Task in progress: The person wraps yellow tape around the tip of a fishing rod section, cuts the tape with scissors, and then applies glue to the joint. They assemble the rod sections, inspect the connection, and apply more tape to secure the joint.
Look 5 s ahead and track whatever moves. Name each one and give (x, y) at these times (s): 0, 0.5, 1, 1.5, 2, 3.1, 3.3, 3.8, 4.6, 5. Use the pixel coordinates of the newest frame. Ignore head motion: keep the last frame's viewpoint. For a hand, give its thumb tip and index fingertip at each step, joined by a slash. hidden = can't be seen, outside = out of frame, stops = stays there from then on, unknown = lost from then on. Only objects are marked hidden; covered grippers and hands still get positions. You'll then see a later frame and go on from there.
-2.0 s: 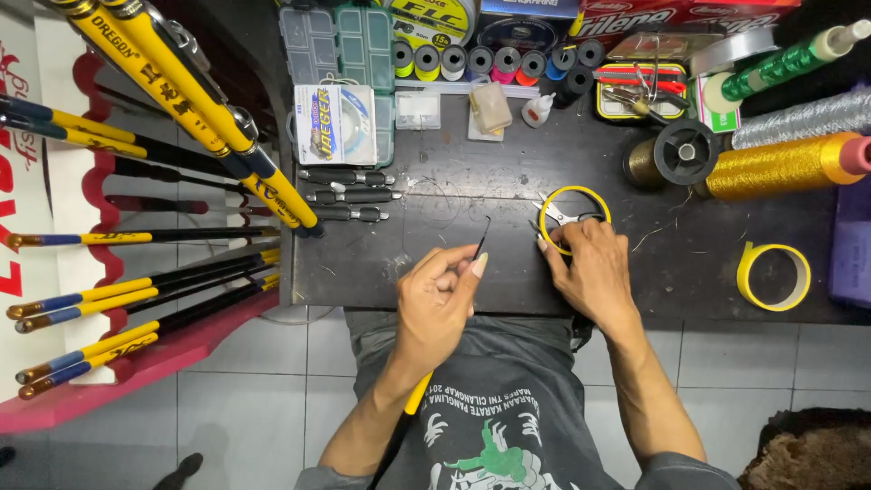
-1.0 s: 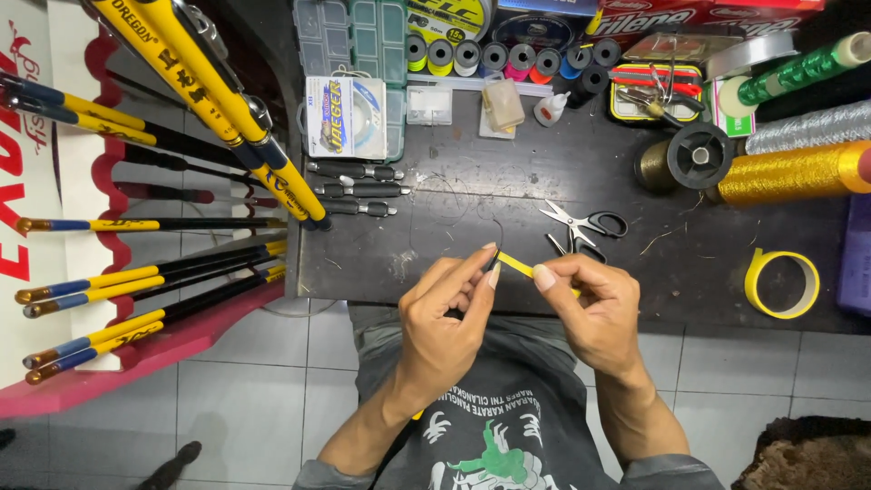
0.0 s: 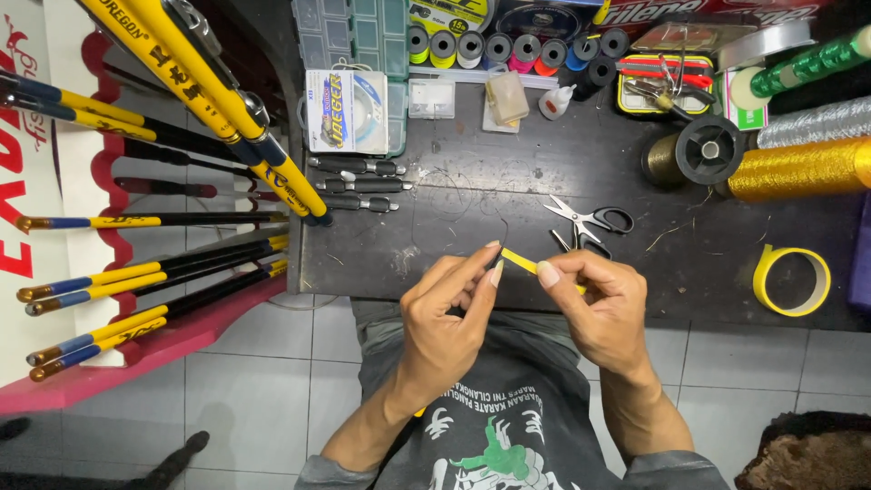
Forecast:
yellow and black telescopic fishing rod: (418, 412) (419, 414) (422, 412) (425, 403) (429, 397) (430, 395) (429, 398) stops
left hand: (494, 273)/(497, 241) (495, 273)/(497, 242) (494, 273)/(500, 246) (494, 283)/(504, 259) (492, 293)/(509, 273) (493, 293)/(496, 287) (490, 291)/(501, 291) (507, 302)/(502, 283) (497, 291)/(503, 304) (506, 292)/(517, 310)
right hand: (539, 267)/(537, 279) (537, 266)/(536, 279) (535, 267)/(534, 277) (524, 269)/(530, 287) (518, 273)/(539, 301) (531, 280)/(540, 305) stops

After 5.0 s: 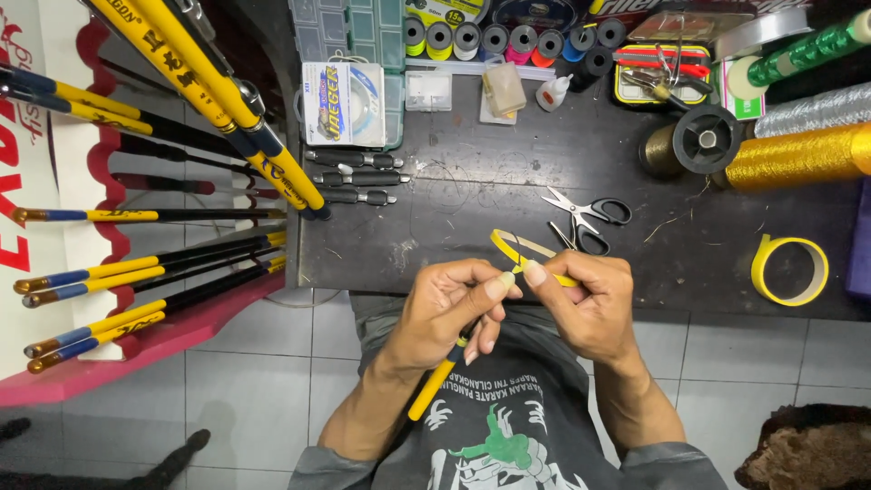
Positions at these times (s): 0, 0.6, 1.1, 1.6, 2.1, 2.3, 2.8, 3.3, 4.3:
yellow and black telescopic fishing rod: (431, 388) (444, 375) (432, 397) (424, 406) (423, 407) (423, 408) (424, 420) (444, 375) (446, 351)
thin roll of yellow tape: (533, 257) (546, 215) (551, 220) (528, 271) (530, 267) (530, 267) (529, 254) (537, 219) (526, 257)
left hand: (502, 278)/(513, 296) (493, 280)/(508, 316) (487, 320)/(511, 284) (478, 353)/(502, 321) (475, 359)/(498, 330) (475, 359)/(498, 329) (476, 353)/(507, 342) (502, 298)/(519, 259) (495, 246)/(491, 272)
right hand: (527, 266)/(538, 294) (577, 192)/(566, 209) (572, 214)/(558, 219) (567, 270)/(559, 276) (565, 277)/(557, 285) (562, 279)/(552, 286) (574, 259)/(564, 264) (555, 208)/(543, 221) (525, 265)/(512, 240)

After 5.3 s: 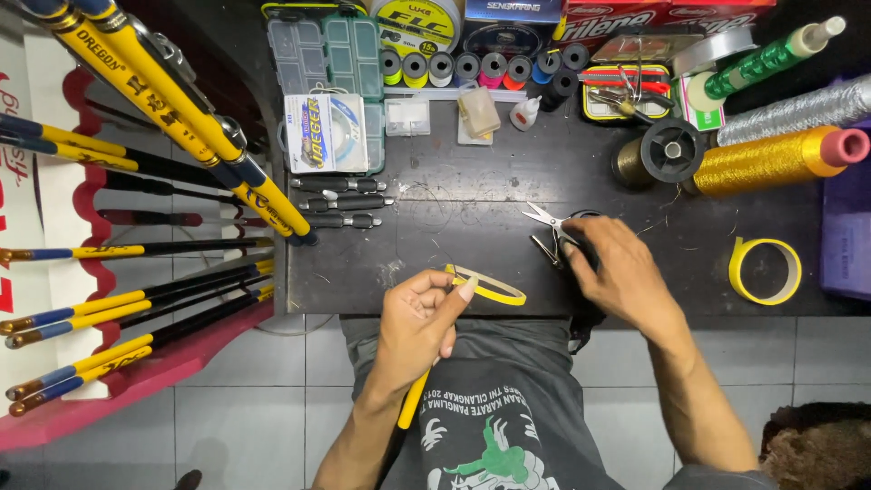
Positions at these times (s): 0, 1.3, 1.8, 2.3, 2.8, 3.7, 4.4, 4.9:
yellow and black telescopic fishing rod: (414, 397) (420, 411) (417, 401) (421, 389) (426, 381) (433, 381) (452, 349) (454, 332)
thin roll of yellow tape: (486, 284) (499, 291) (489, 284) (489, 280) (557, 216) stops
black-handled scissors: (563, 226) (524, 253) (563, 217) stops
left hand: (467, 289)/(467, 287) (494, 297)/(485, 302) (482, 290)/(476, 297) (480, 284)/(480, 281) (451, 288)/(454, 243) (473, 287)/(481, 267) (465, 313)/(488, 320) (465, 299)/(478, 312)
right hand: (569, 248)/(564, 223) (563, 248)/(520, 246) (585, 249)/(560, 200) (520, 295)/(497, 266) (523, 257)/(514, 239) (492, 257)/(489, 265) (496, 251)/(485, 261) (498, 285)/(474, 256)

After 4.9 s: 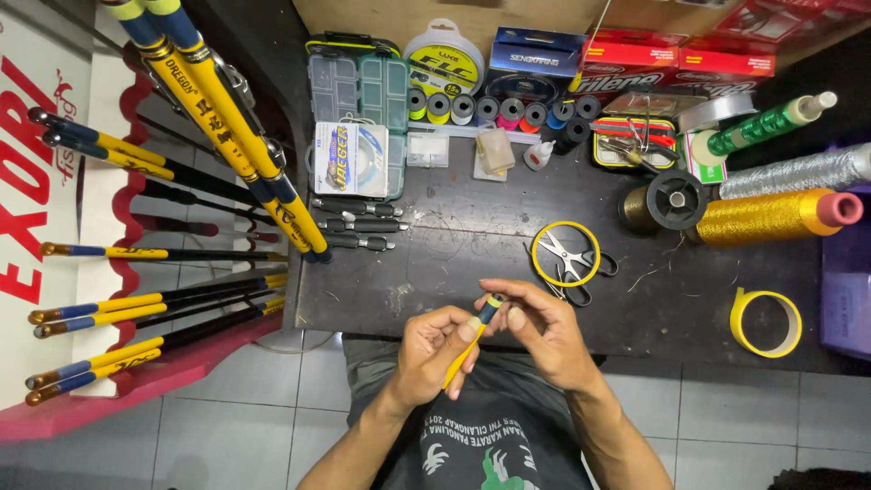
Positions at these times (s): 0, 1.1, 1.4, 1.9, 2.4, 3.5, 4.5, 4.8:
yellow and black telescopic fishing rod: (460, 358) (584, 365) (618, 350) (643, 324) (636, 317) (621, 298) stops
left hand: (473, 326)/(484, 340) (429, 389)/(435, 363) (398, 380)/(379, 316) outside/(361, 482) (407, 482)/(353, 481) unknown
right hand: (507, 314)/(484, 285) (681, 323)/(624, 339) (815, 324)/(743, 332) (827, 312)/(758, 321) (812, 306)/(746, 312) (777, 293)/(720, 300) (766, 292)/(716, 293) (739, 292)/(689, 288)

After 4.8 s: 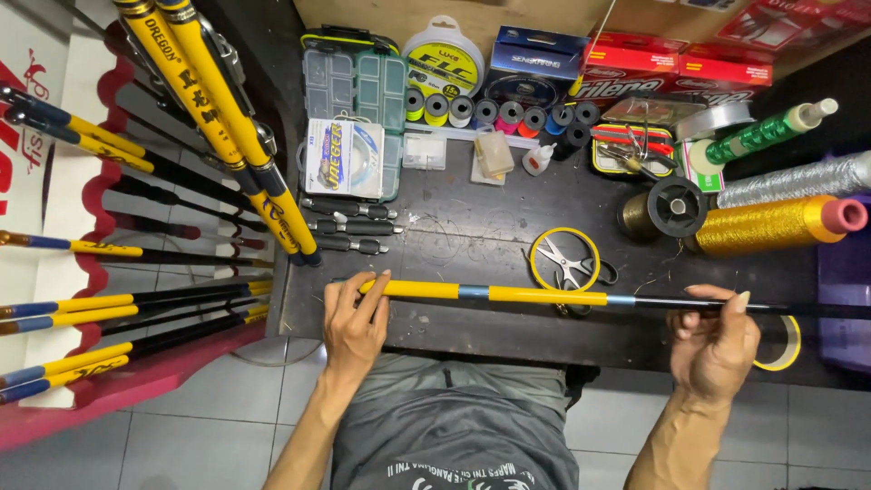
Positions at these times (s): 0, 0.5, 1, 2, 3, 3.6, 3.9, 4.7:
yellow and black telescopic fishing rod: (623, 301) (637, 302) (691, 328) (702, 341) (634, 379) (564, 345) (571, 346) (571, 345)
left hand: (383, 293)/(386, 274) (370, 301)/(358, 272) (373, 333)/(369, 298) (365, 335)/(369, 311) (454, 441)/(459, 408) (412, 398)/(380, 405) (405, 393)/(388, 401) (425, 395)/(399, 404)
right hand: (745, 296)/(692, 293) (686, 295)/(648, 293) (754, 323)/(711, 318) (772, 329)/(720, 330) (706, 373)/(648, 364) (655, 329)/(595, 318) (585, 348)/(560, 329) (674, 324)/(626, 303)

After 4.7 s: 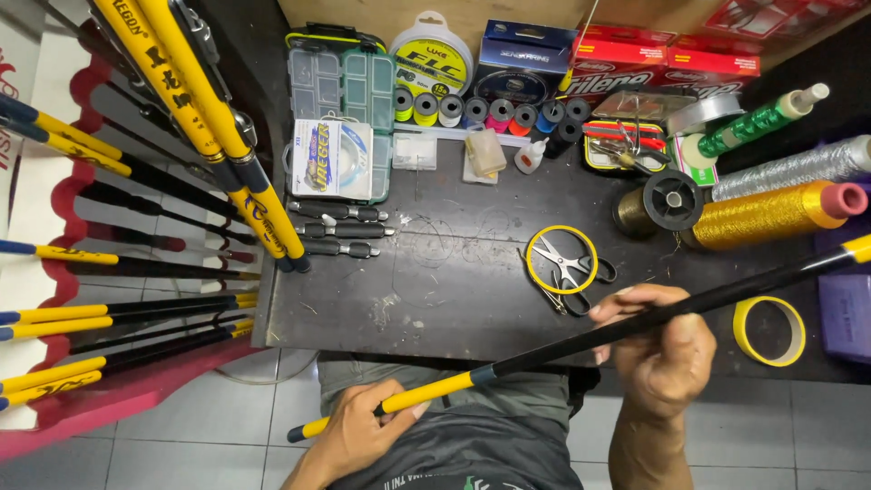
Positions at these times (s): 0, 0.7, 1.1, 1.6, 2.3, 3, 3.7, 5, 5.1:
yellow and black telescopic fishing rod: (572, 346) (620, 311) (620, 298) (616, 285) (612, 286) (647, 279) (646, 286) stops
left hand: (421, 405)/(393, 416) (402, 310)/(414, 292) (411, 290)/(422, 272) (408, 276)/(420, 255) (409, 276)/(417, 256) (403, 278)/(406, 255) (399, 282)/(399, 255) (374, 296)/(372, 323) (375, 295)/(373, 323)
right hand: (679, 317)/(628, 298) (844, 323)/(791, 301) (828, 308)/(775, 292) (814, 298)/(765, 280) (795, 290)/(763, 278) (836, 286)/(818, 263) (823, 294)/(792, 265) (504, 352)/(521, 363) (507, 348)/(516, 365)

